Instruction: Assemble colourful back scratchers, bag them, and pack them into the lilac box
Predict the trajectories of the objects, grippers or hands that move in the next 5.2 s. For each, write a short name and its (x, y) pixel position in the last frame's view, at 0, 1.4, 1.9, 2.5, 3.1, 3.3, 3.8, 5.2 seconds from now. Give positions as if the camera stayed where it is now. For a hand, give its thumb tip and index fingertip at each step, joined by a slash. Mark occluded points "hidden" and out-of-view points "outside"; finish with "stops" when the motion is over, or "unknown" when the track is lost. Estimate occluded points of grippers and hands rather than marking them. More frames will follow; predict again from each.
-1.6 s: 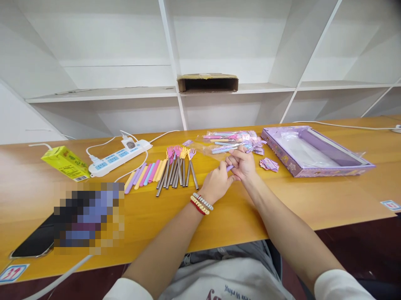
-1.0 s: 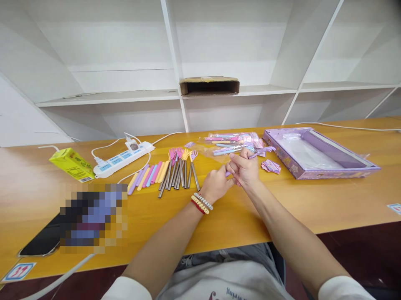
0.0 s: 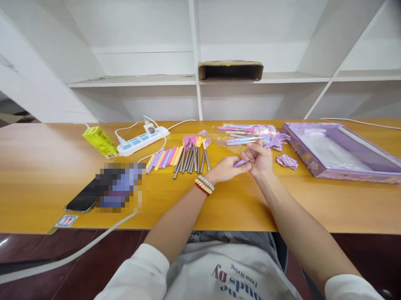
purple-claw metal back scratcher: (263, 148) (270, 146) (278, 143) (281, 147) (288, 149) (279, 150) (266, 155) (247, 156)
purple handle sleeve: (240, 163) (242, 165) (242, 164) (243, 157) (172, 143) (166, 149) hidden hidden
left hand: (251, 167)/(242, 171) (255, 173)/(241, 174) (247, 178)/(236, 172) (236, 162)/(235, 160) (175, 149)/(172, 151) (171, 153)/(166, 156) (179, 144)/(173, 149) (228, 163)/(225, 164)
right hand: (249, 146)/(261, 152) (248, 144)/(265, 153) (254, 139)/(272, 150) (282, 133)/(292, 145) (299, 135)/(304, 144) (283, 139)/(288, 147) (279, 138)/(279, 148) (273, 136)/(267, 149)

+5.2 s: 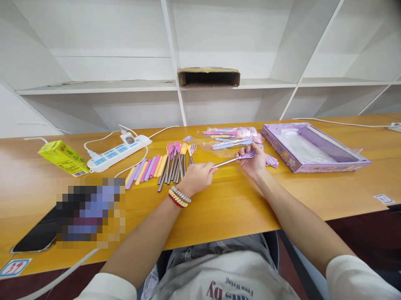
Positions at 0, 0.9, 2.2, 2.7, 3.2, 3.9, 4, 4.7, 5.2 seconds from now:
purple-claw metal back scratcher: (233, 160) (202, 148) (185, 158) stops
pink handle sleeve: hidden hidden hidden hidden (156, 154) (152, 147) (153, 145) (155, 150) (155, 159)
left hand: (215, 169)/(212, 170) (202, 162)/(198, 165) (156, 160)/(153, 162) (158, 162)/(152, 164) (159, 155)/(156, 161) (154, 143)/(154, 142) (155, 144)/(153, 141) (153, 156)/(151, 151) (158, 160)/(149, 164)
right hand: (254, 139)/(250, 152) (221, 161)/(220, 162) (222, 168)/(222, 169) (222, 169)/(222, 170) stops

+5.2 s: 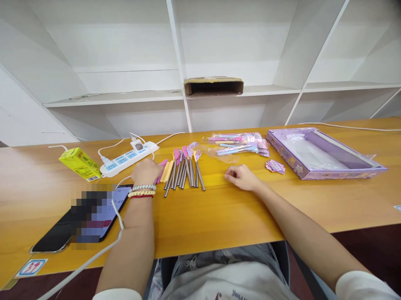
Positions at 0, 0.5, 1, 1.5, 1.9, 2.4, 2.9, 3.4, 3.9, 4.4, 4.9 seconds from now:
empty clear plastic bag: (217, 156) (217, 156) (217, 156) (213, 156) (218, 167) (233, 181) (232, 175) (229, 192) (232, 212) (230, 222) (228, 227)
small purple label card: (193, 145) (193, 145) (193, 145) (193, 147) (201, 150) (225, 141) (223, 151) (235, 152) (221, 162) (221, 171) (222, 171)
left hand: (165, 165)/(157, 170) (169, 161)/(166, 163) (215, 174)/(212, 171) (221, 177)/(215, 160) (214, 177)/(219, 163) (222, 200)/(243, 192) (225, 196)/(239, 185) (228, 193)/(223, 199) (222, 174)/(218, 181) (222, 176)/(218, 178) (222, 177)/(221, 167)
right hand: (227, 176)/(228, 178) (231, 168)/(231, 169) (229, 169)/(231, 153) (228, 170)/(225, 165) (230, 169)/(227, 159) (235, 164)/(237, 155) (232, 164)/(233, 165) (232, 162)/(235, 161) (225, 186)/(223, 182) (223, 179)/(222, 172) (224, 172)/(224, 169)

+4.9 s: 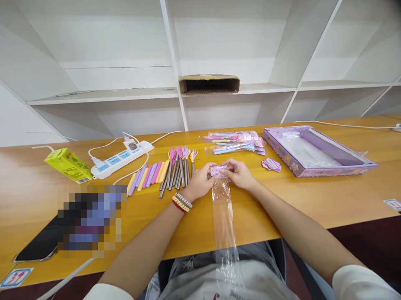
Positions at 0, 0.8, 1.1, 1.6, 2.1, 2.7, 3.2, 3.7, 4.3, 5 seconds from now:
empty clear plastic bag: (226, 227) (218, 228) (213, 228) (223, 230) (209, 228) (213, 229) (214, 228) (224, 225) (209, 170) (210, 148)
small purple label card: (219, 171) (220, 173) (224, 176) (220, 175) (221, 175) (268, 162) (272, 164) (272, 164) hidden hidden
left hand: (219, 176)/(218, 166) (219, 178)/(215, 164) (221, 180)/(225, 171) (219, 180)/(220, 163) (219, 179)/(221, 163) (217, 182)/(220, 166) (219, 180)/(220, 165) (217, 172)/(214, 161) (180, 155)/(171, 150) (182, 152)/(172, 151)
right hand: (221, 171)/(221, 168) (222, 168)/(225, 173) (228, 159)/(230, 176) (223, 172)/(225, 169) (222, 170)/(225, 172) (270, 152)/(271, 149) (225, 173)/(224, 171) (222, 180)/(221, 169) (226, 183)/(223, 163) (231, 170)/(229, 155)

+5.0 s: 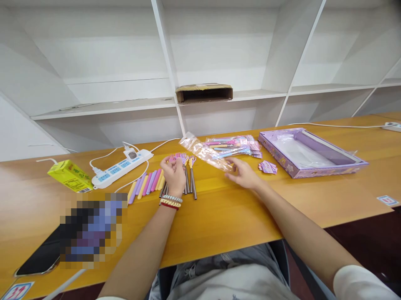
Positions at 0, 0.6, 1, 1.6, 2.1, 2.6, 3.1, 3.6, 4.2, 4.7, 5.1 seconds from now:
empty clear plastic bag: (207, 154) (307, 151) (309, 152) (309, 152) (309, 152) hidden hidden hidden hidden hidden hidden
left hand: (180, 159)/(172, 158) (195, 171)/(194, 169) (196, 173)/(195, 172) (197, 175)/(196, 173) (199, 177)/(197, 175) stops
right hand: (229, 174)/(226, 160) (292, 154)/(297, 151) (284, 146)/(291, 143) (231, 167)/(231, 163) (225, 173)/(226, 167) (226, 161)/(223, 155) (228, 163)/(223, 155) (232, 159)/(227, 155) (233, 158)/(228, 154) (231, 158)/(228, 157) (228, 157)/(228, 154)

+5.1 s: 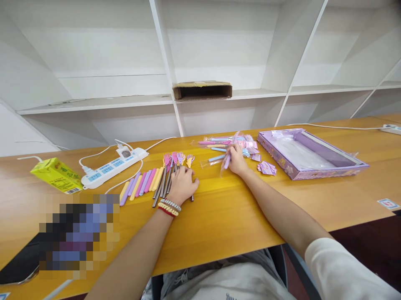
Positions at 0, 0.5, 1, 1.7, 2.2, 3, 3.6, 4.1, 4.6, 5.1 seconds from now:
bagged purple back scratcher: (231, 153) (218, 174) (215, 170) (185, 161) (179, 161) (185, 164) (187, 165) (183, 165) (182, 165) (185, 166)
left hand: (196, 179)/(194, 176) (207, 175)/(208, 180) (218, 188)/(216, 178) (203, 171)/(201, 169) (200, 168)/(198, 166) (203, 170)/(201, 165) (184, 161)/(185, 164) (176, 160)/(178, 163) (178, 159)/(178, 161) (170, 158)/(173, 160)
right hand: (226, 157)/(226, 154) (216, 172)/(214, 172) (215, 175)/(209, 164) (212, 178)/(213, 176) (214, 178)/(212, 175) (214, 178)/(209, 172) (217, 170)/(214, 168) (216, 173)/(217, 174) (216, 182)/(212, 179) (224, 182)/(221, 181)

